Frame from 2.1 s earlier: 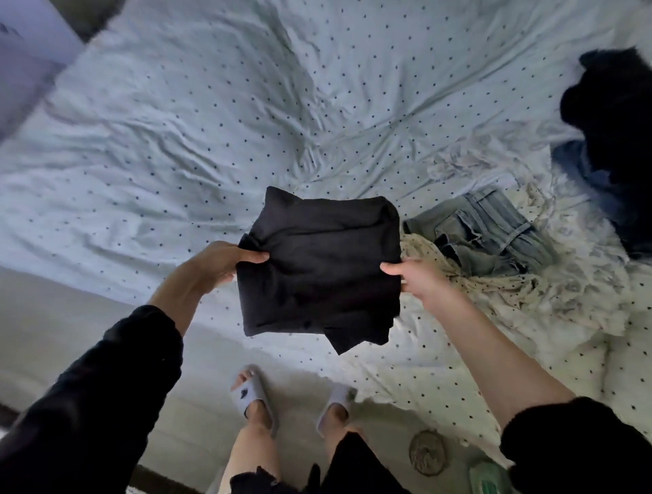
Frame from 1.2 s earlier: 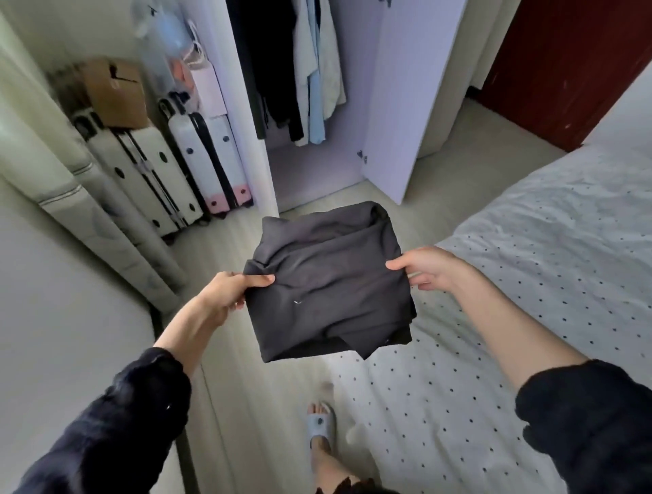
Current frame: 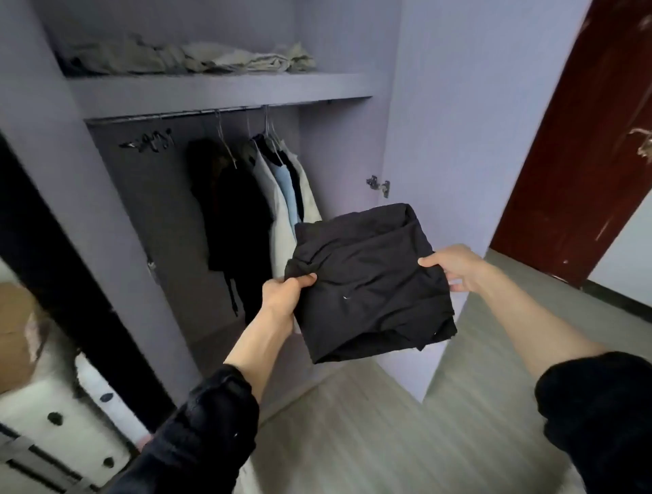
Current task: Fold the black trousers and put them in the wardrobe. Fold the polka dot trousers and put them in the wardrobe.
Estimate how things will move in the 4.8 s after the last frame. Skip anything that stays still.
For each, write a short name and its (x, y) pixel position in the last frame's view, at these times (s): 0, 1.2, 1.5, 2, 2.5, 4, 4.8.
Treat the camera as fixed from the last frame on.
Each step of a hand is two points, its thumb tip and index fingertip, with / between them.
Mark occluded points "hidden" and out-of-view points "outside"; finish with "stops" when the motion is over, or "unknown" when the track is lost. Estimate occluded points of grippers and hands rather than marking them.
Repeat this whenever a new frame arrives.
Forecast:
folded black trousers: (372, 282) (322, 61) (320, 51) (329, 44) hidden hidden hidden
left hand: (317, 278)/(311, 276) (291, 39)/(276, 51) (307, 66)/(301, 46) (303, 69)/(292, 49) (251, 215)/(221, 197) unknown
right hand: (417, 266)/(422, 265) (330, 32)/(332, 28) (321, 61)/(315, 52) (315, 61)/(309, 53) (263, 195)/(237, 185) unknown

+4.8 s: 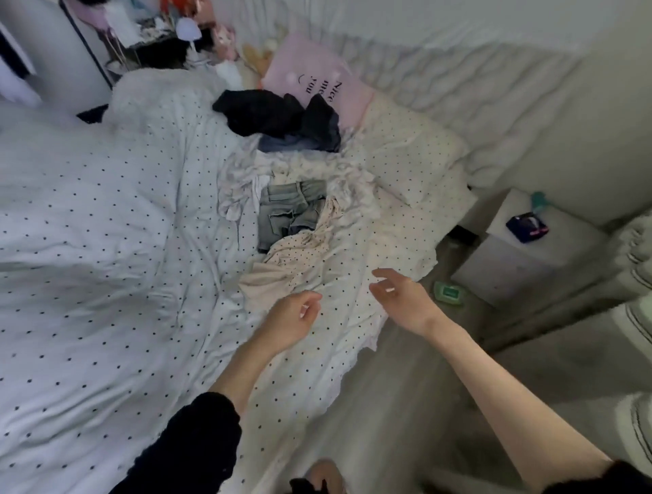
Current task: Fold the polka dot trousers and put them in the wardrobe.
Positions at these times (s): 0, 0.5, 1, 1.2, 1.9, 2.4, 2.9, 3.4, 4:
beige polka dot trousers: (290, 260) (290, 260) (290, 260) (286, 270) (288, 253) (291, 232) (298, 179) (303, 198) (303, 200)
left hand: (318, 301)/(322, 294) (307, 247)/(306, 245) (271, 278)/(252, 261) (262, 288)/(238, 286) (271, 282)/(274, 268) (241, 209)/(242, 192) (225, 158)/(223, 165) (238, 171)/(232, 179) (225, 198)/(230, 196)
right hand: (370, 283)/(369, 269) (342, 220)/(339, 221) (310, 243)/(305, 244) (307, 248)/(301, 251) (298, 274)/(279, 266) (289, 204)/(283, 203) (298, 106)/(306, 115) (325, 151)/(338, 135) (327, 137)/(343, 141)

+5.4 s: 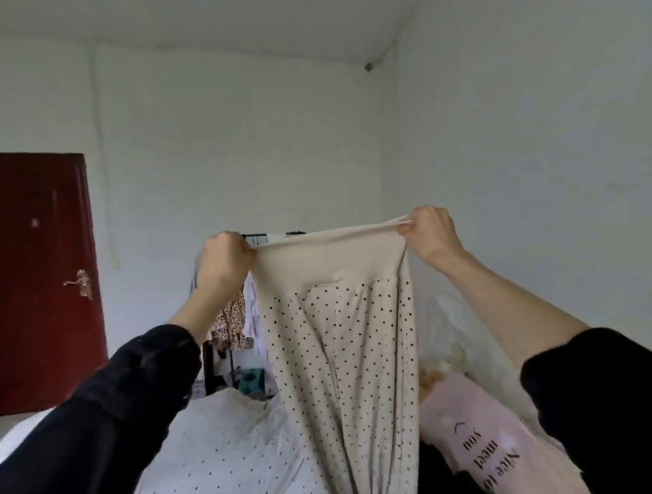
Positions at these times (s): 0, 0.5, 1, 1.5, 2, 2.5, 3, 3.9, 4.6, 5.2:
beige polka dot trousers: (346, 377) (326, 251) (299, 294) outside outside outside outside outside outside outside
left hand: (243, 247)/(246, 252) (203, 93)/(217, 98) (192, 167)/(197, 172) (204, 395)/(194, 401) outside outside outside outside outside outside
right hand: (408, 224)/(413, 233) (420, 77)/(417, 89) (372, 133)/(374, 134) (349, 357)/(352, 362) (354, 490)/outside outside (353, 453)/(344, 456) (362, 431)/(356, 434) outside outside

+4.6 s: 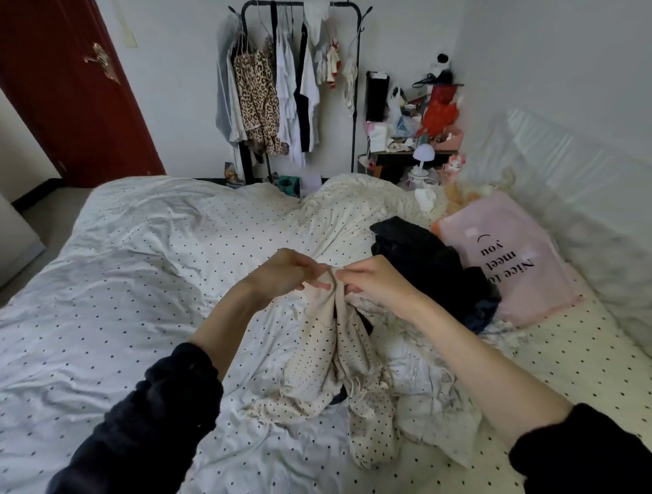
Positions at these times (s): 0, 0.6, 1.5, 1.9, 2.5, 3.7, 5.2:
beige polka dot trousers: (336, 362) (339, 366) (358, 181) outside outside (263, 298) (89, 399)
left hand: (325, 266)/(331, 278) (323, 269)/(334, 269) outside unknown
right hand: (334, 274)/(332, 287) (336, 294)/(349, 304) outside unknown

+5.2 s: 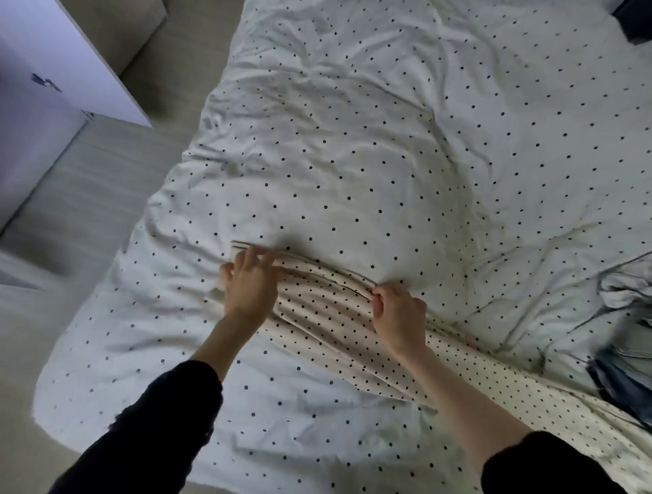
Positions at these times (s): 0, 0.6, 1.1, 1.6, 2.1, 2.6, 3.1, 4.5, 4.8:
beige polka dot trousers: (407, 356) (427, 357) (439, 368) (482, 386) (514, 404) (503, 402) (551, 432) (517, 416) (515, 420)
left hand: (272, 265)/(276, 252) (331, 268)/(338, 264) (429, 367)/(439, 336) (571, 412)/(588, 394) outside/(574, 479) outside/(564, 482) (627, 458)/(621, 437) (586, 471)/(595, 473) (587, 486)/(599, 492)
right hand: (378, 293)/(374, 291) (419, 301)/(419, 294) (506, 392)/(508, 364) (609, 451)/(613, 442) outside (634, 462)/(640, 450) outside outside outside

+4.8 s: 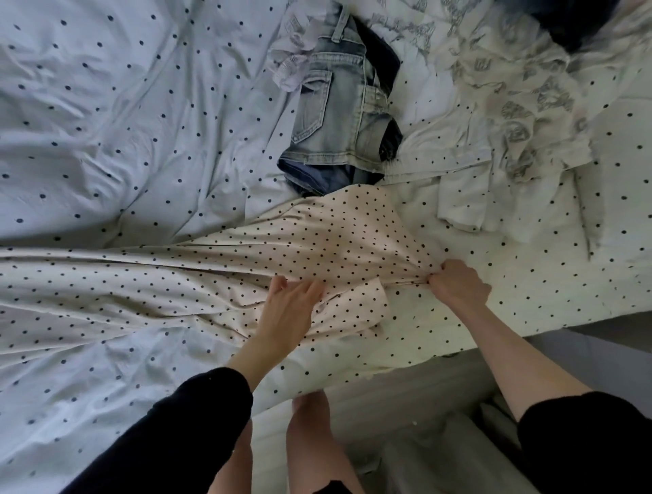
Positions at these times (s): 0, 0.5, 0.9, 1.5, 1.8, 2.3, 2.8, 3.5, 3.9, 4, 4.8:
beige polka dot trousers: (194, 287) (182, 271) (178, 273) (177, 274) (181, 275) (161, 269) (180, 232) (176, 276) (151, 279) (145, 280) (103, 318)
left hand: (301, 299)/(315, 297) (267, 213)/(273, 203) (273, 224)/(266, 217) (263, 221)/(262, 222) (275, 234)/(274, 220) (255, 193)/(250, 194) (259, 156)/(256, 157) (265, 282)/(268, 260) (272, 356)/(279, 320) (260, 350)/(273, 320) (254, 332)/(253, 321)
right hand: (439, 284)/(437, 284) (372, 172)/(376, 192) (365, 186)/(372, 200) (392, 227)/(392, 222) (390, 196)/(381, 210) (385, 181)/(385, 176) (389, 115)/(390, 116) (385, 234)/(385, 242) (370, 315)/(372, 319) (374, 314)/(381, 324) (453, 311)/(451, 313)

